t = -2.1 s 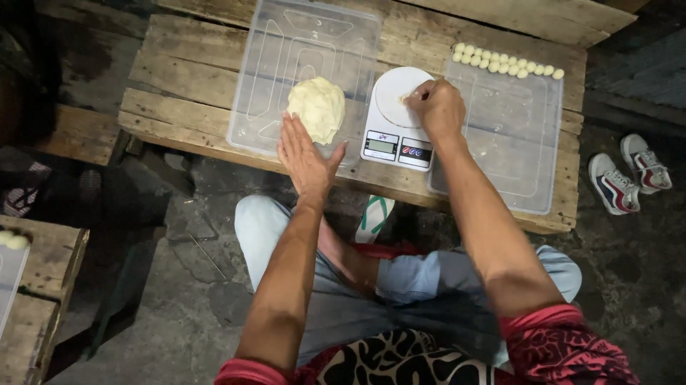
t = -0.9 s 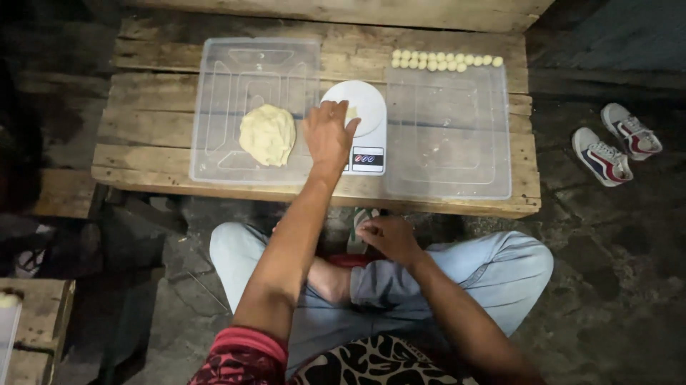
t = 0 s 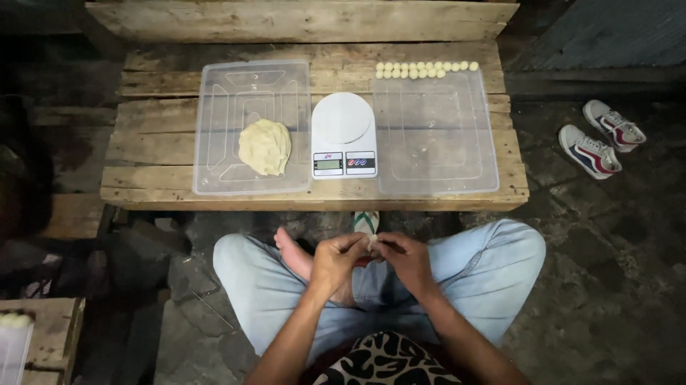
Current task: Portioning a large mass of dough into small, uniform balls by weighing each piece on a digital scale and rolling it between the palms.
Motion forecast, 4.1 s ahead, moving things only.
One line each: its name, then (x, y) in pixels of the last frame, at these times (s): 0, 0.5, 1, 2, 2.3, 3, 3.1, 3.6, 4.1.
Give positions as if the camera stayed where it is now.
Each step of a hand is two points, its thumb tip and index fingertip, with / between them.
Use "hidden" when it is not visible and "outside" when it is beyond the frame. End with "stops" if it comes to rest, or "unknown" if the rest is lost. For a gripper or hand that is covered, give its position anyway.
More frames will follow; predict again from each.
small dough piece (first ball): (371, 244) (380, 291) (375, 286) hidden hidden hidden hidden hidden hidden
left hand: (368, 243)/(368, 237) (379, 303)/(384, 272) (379, 301)/(373, 276) (359, 291)/(375, 268) (302, 267)/(364, 248) (303, 280)/(357, 263) (309, 276)/(362, 267) (333, 266)/(363, 269) (307, 271)/(362, 238)
right hand: (381, 243)/(378, 235) (390, 276)/(387, 281) (388, 294)/(387, 280) (358, 334)/(355, 295) (322, 378)/(309, 305) (343, 296)/(351, 264) (340, 339)/(331, 294) (325, 348)/(312, 312) (331, 332)/(330, 285)

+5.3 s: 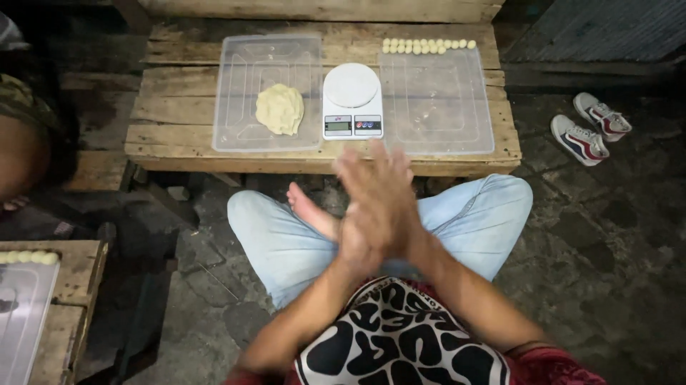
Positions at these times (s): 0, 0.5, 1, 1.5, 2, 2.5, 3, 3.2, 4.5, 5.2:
small dough piece (first ball): hidden (349, 195) (370, 202) (419, 171) (462, 96) (439, 48) (440, 57) stops
left hand: (333, 174)/(372, 149) (328, 153)/(362, 142) (329, 166)/(363, 157) (364, 197)/(359, 191) (373, 222)/(365, 216) (375, 217)/(368, 206) (372, 218)/(368, 203) (372, 216)/(367, 203) (371, 214)/(369, 216) (314, 152)/(285, 139)
right hand: (341, 208)/(335, 171) (384, 170)/(392, 138) (359, 210)/(358, 192) (428, 156)/(415, 156) (491, 80)/(467, 87) (464, 72)/(458, 70) (448, 62)/(443, 61) (451, 64)/(444, 60) (278, 116)/(282, 93) (282, 112)/(287, 108)

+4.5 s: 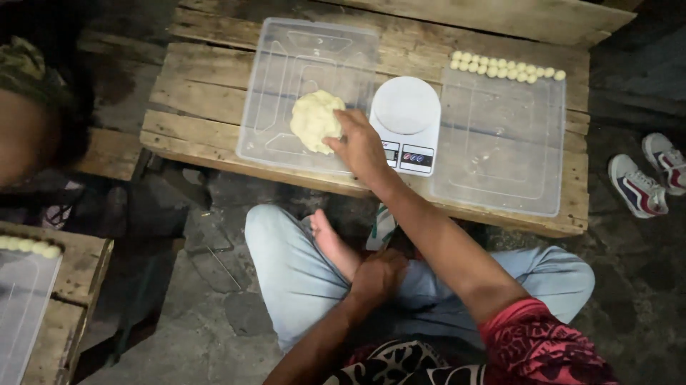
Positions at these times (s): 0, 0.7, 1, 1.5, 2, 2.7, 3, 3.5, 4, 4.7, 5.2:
small dough piece (second ball): hidden hidden (339, 133) (401, 111) stops
left hand: (407, 268)/(403, 269) (357, 185)/(326, 163) (360, 188)/(326, 166) (362, 189)/(328, 166) (360, 188)/(327, 165) (360, 187)/(328, 165) (359, 187)/(327, 165) (359, 188)/(327, 165) (360, 188)/(328, 166) (351, 188)/(336, 170) (323, 163)/(311, 157)
right hand: (324, 141)/(333, 113) (326, 125)/(332, 120) (335, 131)/(342, 124) (407, 109)/(405, 103) (418, 104)/(411, 103) (328, 141)/(332, 133) (337, 141)/(342, 136) (405, 113)/(403, 107) (416, 120)/(413, 113) (431, 217)/(428, 219) (406, 228)/(405, 229)

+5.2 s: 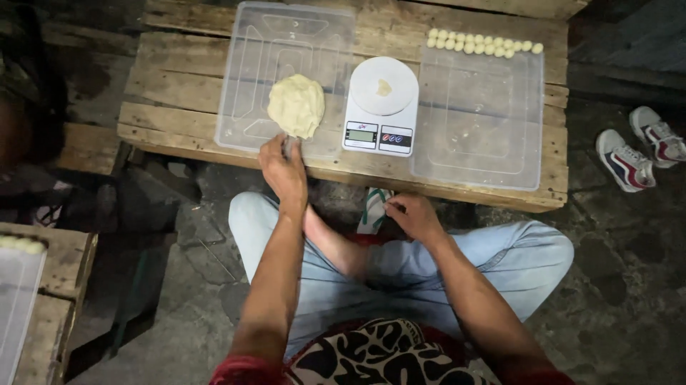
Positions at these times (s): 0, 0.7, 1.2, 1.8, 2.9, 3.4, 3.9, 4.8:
small dough piece (second ball): (384, 88) (384, 88) (384, 88) (384, 88) (379, 82) (386, 152) (395, 236) (395, 267)
left hand: (300, 142)/(287, 137) (289, 129)/(284, 127) (301, 138)/(287, 129) (293, 130)/(285, 123) (372, 86)/(383, 73) (384, 127)/(391, 128) (395, 260)/(399, 248) (389, 298)/(397, 286)
right hand: (387, 204)/(387, 205) (388, 204)/(389, 203) (386, 205)/(386, 204) (386, 202)/(387, 203) (384, 203)/(385, 201) (400, 195)/(400, 185) (405, 252)/(403, 245) (415, 295)/(403, 283)

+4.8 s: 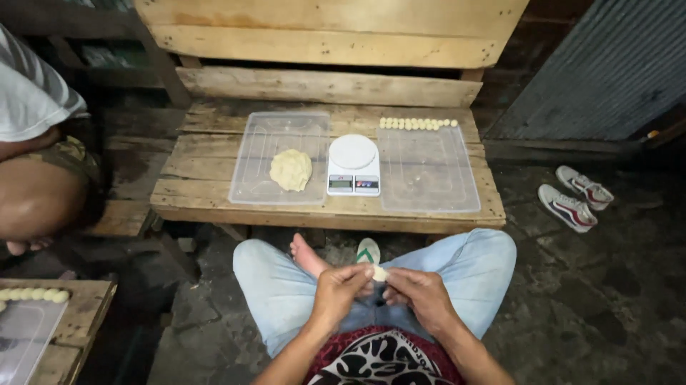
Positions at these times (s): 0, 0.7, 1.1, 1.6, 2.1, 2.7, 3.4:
left hand: (369, 277)/(376, 271) (372, 283)/(382, 286) (372, 281)/(378, 268) (367, 281)/(375, 281) (369, 262)/(381, 256) (323, 237)/(357, 208) (317, 217)/(356, 189)
right hand: (393, 281)/(384, 277) (382, 291)/(381, 278) (388, 279)/(385, 271) (386, 287)/(382, 275) (371, 275)/(373, 239) (342, 298)/(332, 266) (334, 302)/(319, 267)

